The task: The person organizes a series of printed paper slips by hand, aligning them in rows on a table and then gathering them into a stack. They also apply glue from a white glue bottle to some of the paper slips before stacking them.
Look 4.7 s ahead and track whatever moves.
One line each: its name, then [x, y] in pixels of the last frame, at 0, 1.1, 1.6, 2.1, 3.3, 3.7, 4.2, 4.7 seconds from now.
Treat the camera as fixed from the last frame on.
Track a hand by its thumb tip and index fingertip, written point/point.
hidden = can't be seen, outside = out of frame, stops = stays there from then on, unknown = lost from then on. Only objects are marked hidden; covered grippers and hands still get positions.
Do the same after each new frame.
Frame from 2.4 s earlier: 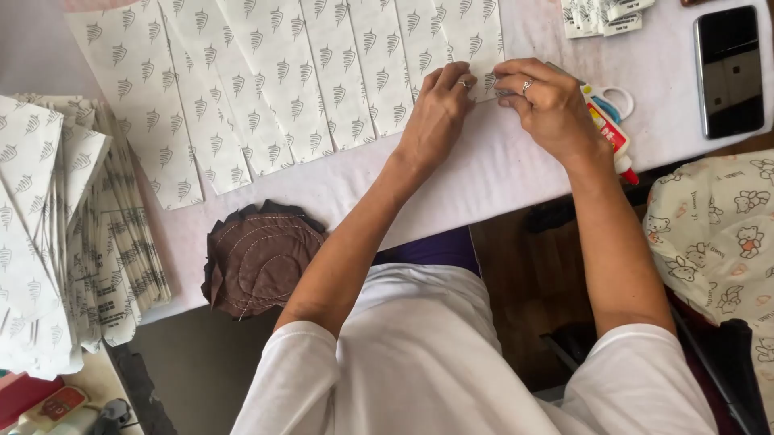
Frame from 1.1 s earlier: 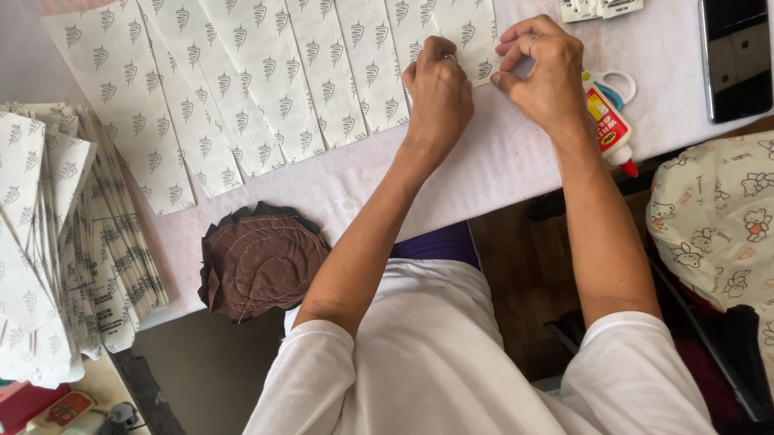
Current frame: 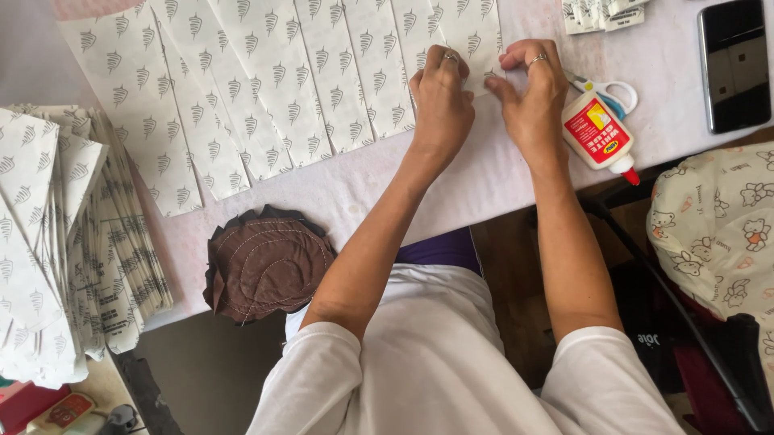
left hand: [460, 100]/[464, 81] [424, 113]/[418, 120] [403, 109]/[419, 109] [414, 110]/[414, 98] [431, 100]/[450, 80] [471, 97]/[458, 80] [467, 103]/[469, 92] [377, 133]/[378, 120]
right hand: [486, 79]/[507, 67] [456, 95]/[454, 95] [453, 96]/[454, 102] [433, 99]/[453, 77] [513, 75]/[511, 62] [507, 76]/[513, 67] [523, 77]/[515, 59] [402, 126]/[397, 111]

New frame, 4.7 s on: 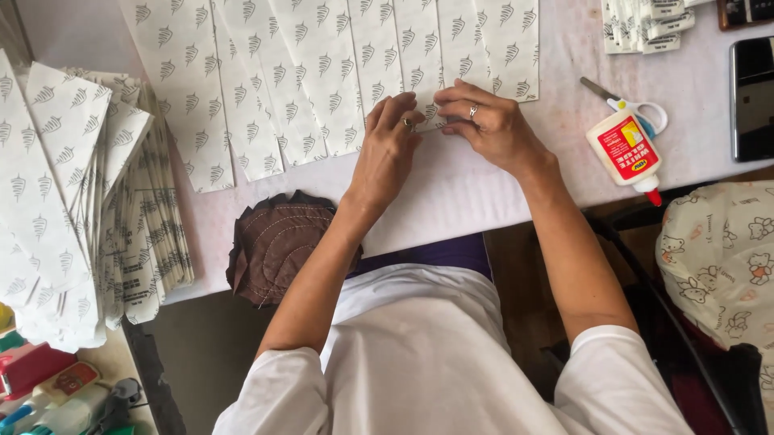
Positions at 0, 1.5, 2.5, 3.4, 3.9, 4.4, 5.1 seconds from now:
left hand: [413, 131]/[417, 118] [410, 117]/[405, 116] [404, 126]/[413, 115] [374, 145]/[365, 144] [371, 142]/[364, 144] [370, 140]/[366, 146] [363, 128]/[363, 127]
right hand: [441, 126]/[439, 110] [444, 112]/[451, 106] [449, 110]/[445, 107] [396, 142]/[397, 131] [394, 140]/[397, 133] [394, 131]/[403, 136] [397, 125]/[394, 120]

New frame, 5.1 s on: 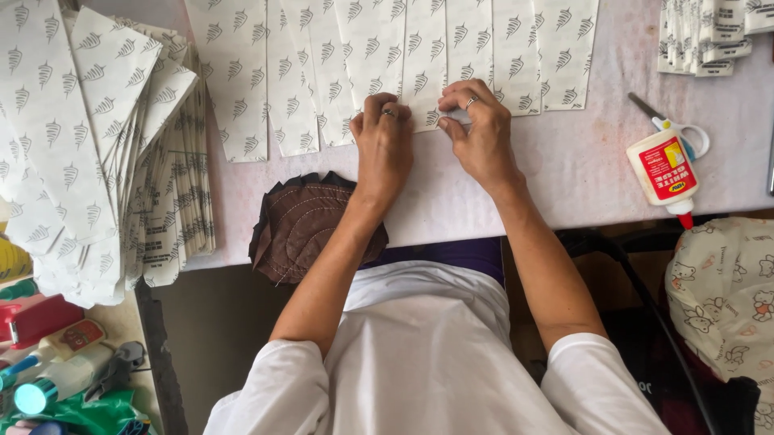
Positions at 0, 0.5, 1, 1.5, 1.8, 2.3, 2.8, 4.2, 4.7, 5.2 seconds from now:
left hand: [405, 117]/[406, 116] [405, 130]/[409, 120] [363, 142]/[363, 131] [370, 142]/[369, 136] [372, 140]/[367, 141] [362, 130]/[365, 137] [360, 123]/[361, 118] [329, 150]/[324, 140] [327, 146]/[324, 147] [319, 139]/[312, 131]
right hand: [442, 118]/[443, 112] [444, 115]/[444, 111] [390, 141]/[388, 126] [396, 138]/[399, 129] [397, 135]/[403, 134] [395, 122]/[405, 129] [398, 122]/[401, 119] [352, 146]/[350, 134] [350, 137]/[357, 139] [345, 131]/[352, 126]

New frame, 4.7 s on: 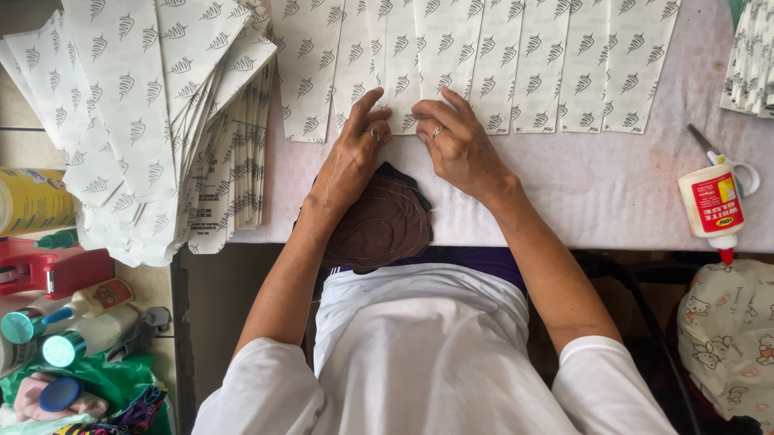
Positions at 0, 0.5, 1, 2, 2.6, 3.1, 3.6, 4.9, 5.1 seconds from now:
left hand: [389, 135]/[385, 136] [381, 128]/[377, 119] [407, 128]/[381, 113] [396, 125]/[383, 124] [404, 124]/[381, 116] [330, 137]/[334, 123] [334, 141]/[330, 128] [330, 129]/[317, 127] [320, 121]/[310, 125]
right hand: [415, 129]/[420, 133] [410, 123]/[421, 119] [420, 123]/[421, 122] [404, 120]/[418, 119] [422, 126]/[419, 119] [384, 130]/[388, 118] [359, 142]/[356, 132] [358, 130]/[364, 128] [364, 131]/[365, 128]

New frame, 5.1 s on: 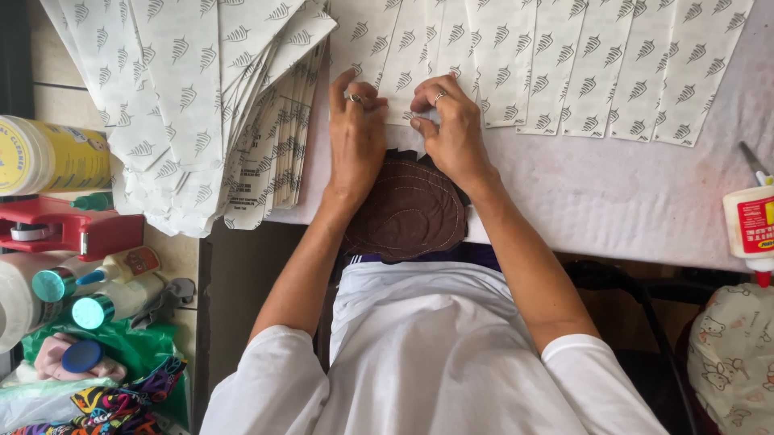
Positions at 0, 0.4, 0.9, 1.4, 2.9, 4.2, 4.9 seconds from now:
leaf-printed white paper slip: [362, 43] [362, 43] [361, 49] [361, 49] [355, 34] [370, 23] [370, 23]
left hand: [373, 105]/[365, 107] [366, 111]/[362, 108] [324, 127]/[334, 109] [339, 124]/[330, 131] [354, 115]/[326, 88] [342, 142]/[341, 103] [373, 227]/[382, 206]
right hand: [413, 119]/[419, 115] [412, 122]/[417, 114] [363, 134]/[363, 114] [365, 128]/[368, 126] [362, 120]/[364, 102] [398, 134]/[385, 112] [478, 227]/[467, 217]

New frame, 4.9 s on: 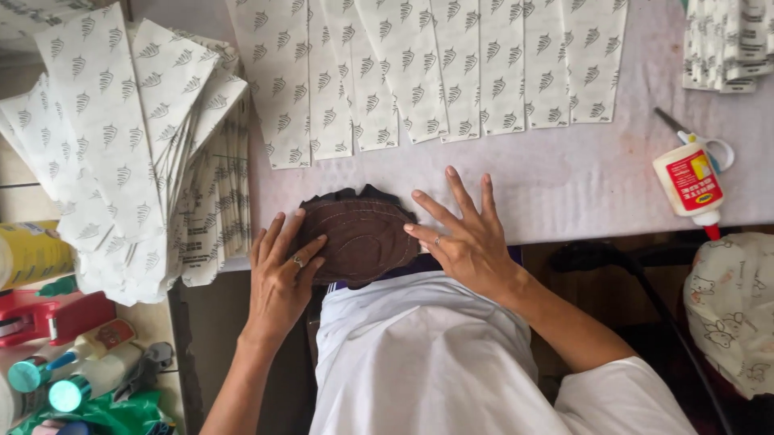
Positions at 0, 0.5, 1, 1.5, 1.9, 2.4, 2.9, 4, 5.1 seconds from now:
leaf-printed white paper slip: [276, 73] [276, 73] [276, 73] [274, 61] [331, 60] [386, 66] [411, 76] [443, 73] [455, 83]
leaf-printed white paper slip: [329, 70] [329, 70] [329, 70] [331, 57] [372, 62] [398, 68] [416, 75] [439, 78] [448, 87]
leaf-printed white paper slip: [369, 65] [369, 65] [369, 65] [369, 65] [397, 55] [413, 63] [422, 70] [441, 74] [452, 84]
leaf-printed white paper slip: [409, 60] [409, 60] [409, 60] [409, 60] [420, 46] [443, 56] [480, 59] [443, 73] [455, 83]
leaf-printed white paper slip: [457, 58] [457, 58] [457, 58] [457, 58] [465, 43] [452, 56] [485, 58] [441, 75] [452, 85]
leaf-printed white paper slip: [502, 56] [502, 56] [502, 56] [502, 56] [500, 39] [459, 53] [490, 57] [441, 75] [451, 85]
leaf-printed white paper slip: [545, 52] [545, 52] [545, 52] [545, 52] [522, 37] [464, 51] [494, 56] [440, 76] [450, 85]
leaf-printed white paper slip: [595, 50] [595, 50] [595, 50] [597, 32] [539, 31] [470, 49] [498, 54] [440, 76] [450, 86]
left hand: [323, 258]/[326, 236] [333, 263]/[327, 252] [316, 253]/[326, 250] [353, 92]/[318, 66] [414, 61]/[359, 20] [418, 45]/[354, 25] [421, 73]/[371, 44] [448, 19]/[409, 48] [437, 84]/[437, 61]
right hand: [420, 239]/[408, 231] [395, 250]/[399, 249] [412, 242]/[407, 252] [601, 45]/[652, 5] [485, 54]/[530, 8] [443, 66]/[491, 40] [490, 65]/[503, 25] [458, 103]/[469, 63] [510, 148]/[571, 97]

